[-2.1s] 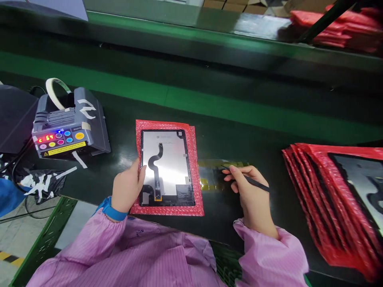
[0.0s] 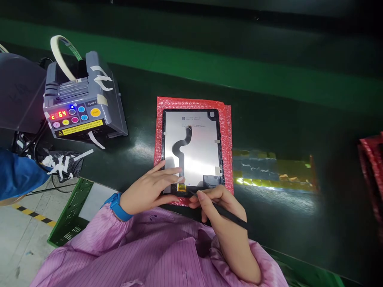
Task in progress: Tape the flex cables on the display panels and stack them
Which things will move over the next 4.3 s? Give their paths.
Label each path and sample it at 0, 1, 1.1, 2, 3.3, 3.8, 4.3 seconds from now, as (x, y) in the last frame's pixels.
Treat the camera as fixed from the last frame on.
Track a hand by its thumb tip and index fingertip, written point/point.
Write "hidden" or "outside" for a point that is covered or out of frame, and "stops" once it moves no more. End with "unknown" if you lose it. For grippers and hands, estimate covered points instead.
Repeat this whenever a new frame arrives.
black tweezers: (220, 210) (250, 220) (266, 222) (224, 153) (192, 125) (341, 247) outside
white tape strip: hidden (178, 158) (179, 158) (180, 150) hidden hidden hidden
white tape strip: (96, 141) (96, 141) (96, 141) (96, 141) (96, 141) (91, 138) (180, 168)
left hand: (179, 200)/(187, 182) (186, 187)/(184, 170) (189, 189)/(186, 170) (183, 194)/(184, 179) (173, 187)/(181, 182) (94, 139)/(99, 151) (199, 190)/(179, 189)
right hand: (196, 191)/(203, 205) (224, 193)/(219, 191) (242, 195)/(228, 193) (184, 156)/(215, 154) (171, 125)/(194, 121) (311, 219)/(309, 230) outside

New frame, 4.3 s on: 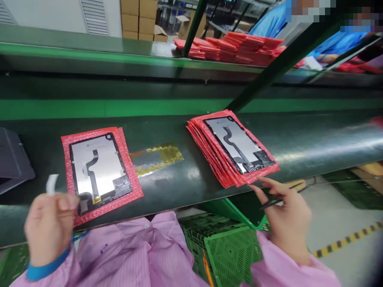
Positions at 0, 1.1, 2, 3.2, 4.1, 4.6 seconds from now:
black tweezers: (281, 198) (214, 197) (167, 156) (113, 203) (110, 206) (88, 167)
display panel on red bubble wrap: (238, 143) (96, 169) (99, 171) (93, 172) stops
white tape strip: (51, 185) (46, 172) (64, 179) (80, 223) (84, 210) (70, 176)
small yellow tape piece: hidden hidden (150, 154) (87, 202) (90, 200) (90, 200)
left hand: (73, 193)/(73, 202) (79, 183)/(55, 180) (84, 182)/(65, 184) (78, 221)/(71, 229) (81, 243)/(79, 218) (71, 225)/(89, 207)
right hand: (253, 186)/(261, 193) (201, 185)/(204, 186) (152, 151)/(161, 156) (96, 197)/(107, 206) (88, 217)/(103, 212) (63, 179)/(91, 168)

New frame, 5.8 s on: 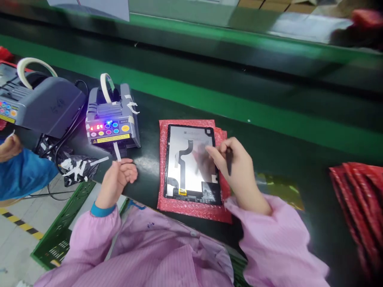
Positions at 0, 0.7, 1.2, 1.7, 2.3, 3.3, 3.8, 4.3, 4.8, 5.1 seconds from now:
black tweezers: (229, 159) outside outside outside (287, 192) (259, 205) (261, 207) (279, 207) (287, 211) (269, 223)
display panel on red bubble wrap: outside outside outside (234, 173) (184, 157) (194, 160) stops
white tape strip: (117, 152) outside outside (206, 142) (147, 143) (136, 162) (150, 179) (148, 179) (160, 182) (159, 187)
small yellow tape piece: hidden hidden hidden hidden hidden (240, 179) (240, 179) (240, 179) (244, 184) (220, 194)
left hand: (119, 159)/(133, 162) outside/(373, 280) outside (244, 184)/(212, 132) (178, 166)/(160, 138) (163, 174)/(160, 158) (168, 187)/(178, 173) (168, 188)/(180, 175) (176, 189)/(187, 177) (176, 191)/(190, 184)
right hand: (206, 148)/(223, 155) outside outside unknown

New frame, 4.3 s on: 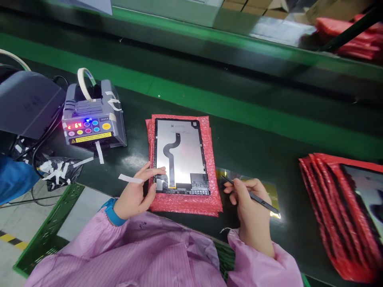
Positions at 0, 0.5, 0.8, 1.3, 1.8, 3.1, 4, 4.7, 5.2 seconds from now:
black tweezers: (254, 197) (260, 200) (245, 212) (230, 216) (224, 237) (218, 236) hidden (261, 248) (267, 202)
white tape strip: (130, 179) (144, 180) (142, 185) (149, 161) (149, 160) (36, 219) outside outside (99, 185)
small yellow tape piece: (223, 173) (223, 178) (201, 189) (182, 193) (174, 203) (74, 210) (34, 171) hidden hidden
left hand: (154, 186)/(163, 173) (161, 187)/(171, 174) (161, 189)/(173, 180) (177, 196)/(165, 173) (177, 198)/(161, 177) (72, 204)/(56, 211) (8, 168)/(2, 171) (16, 159)/(1, 155) (137, 183)/(121, 184)
right hand: (232, 178)/(239, 189) (240, 182)/(247, 195) (223, 192)/(230, 207) (208, 198)/(213, 212) (198, 218)/(207, 226) (201, 225)/(196, 229) unknown

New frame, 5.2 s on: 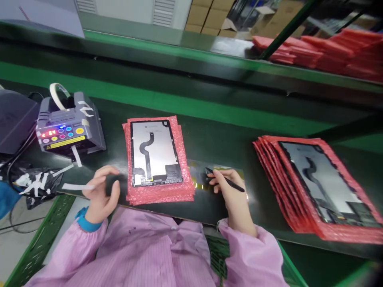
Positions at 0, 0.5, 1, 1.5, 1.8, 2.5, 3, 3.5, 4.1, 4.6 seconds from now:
black tweezers: (227, 181) (220, 176) (211, 188) (180, 181) (178, 182) (182, 186) (176, 170) (151, 139) (234, 144) outside
white tape strip: (78, 187) (87, 164) (106, 174) (122, 185) (121, 186) (137, 193) (159, 185) (139, 148) hidden hidden
white tape strip: (77, 156) (77, 156) (77, 156) (77, 156) (77, 156) (77, 156) (77, 156) (77, 156) (77, 159) (116, 154)
small yellow tape piece: hidden (193, 165) (169, 179) (147, 178) stops
left hand: (117, 182)/(100, 183) (123, 170)/(111, 165) (132, 182)/(131, 170) (145, 189)/(143, 178) (145, 188)/(141, 175) (144, 188)/(148, 190) (153, 208)/(169, 203) (142, 168)/(146, 162) (67, 159)/(92, 166) (123, 162)/(127, 172)
right hand: (212, 169)/(217, 175) (204, 165)/(209, 173) (193, 178)/(200, 187) (162, 174)/(169, 185) (160, 174)/(167, 185) (164, 177)/(169, 185) (153, 173)/(175, 178) (133, 147)/(153, 145) (228, 127)/(226, 137) (316, 226)/(374, 259)

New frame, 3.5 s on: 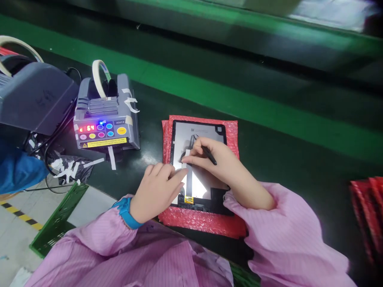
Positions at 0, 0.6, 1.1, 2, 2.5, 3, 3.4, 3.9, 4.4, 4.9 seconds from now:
black tweezers: (206, 151) (365, 194) outside outside (351, 254) (330, 238) (342, 259) (248, 237) (238, 238) (236, 238)
display panel on red bubble wrap: outside outside outside (366, 222) (207, 163) (205, 163) (212, 166) (208, 163) stops
white tape strip: (112, 158) (111, 158) (177, 176) (295, 164) (155, 134) (156, 149) (146, 164) (170, 202) (167, 199) (167, 199)
small yellow tape piece: hidden hidden hidden hidden (304, 217) (291, 205) (278, 210) (196, 199) stops
left hand: (182, 183)/(186, 173) (101, 163)/(125, 168) (175, 188)/(175, 200) (339, 223)/(316, 151) (194, 165)/(167, 127) (186, 168)/(167, 142) (172, 177)/(170, 158) (182, 206)/(203, 199) (183, 208)/(194, 200) (184, 207)/(198, 198)
right hand: (180, 158)/(203, 157) (368, 164)/(340, 173) outside unknown

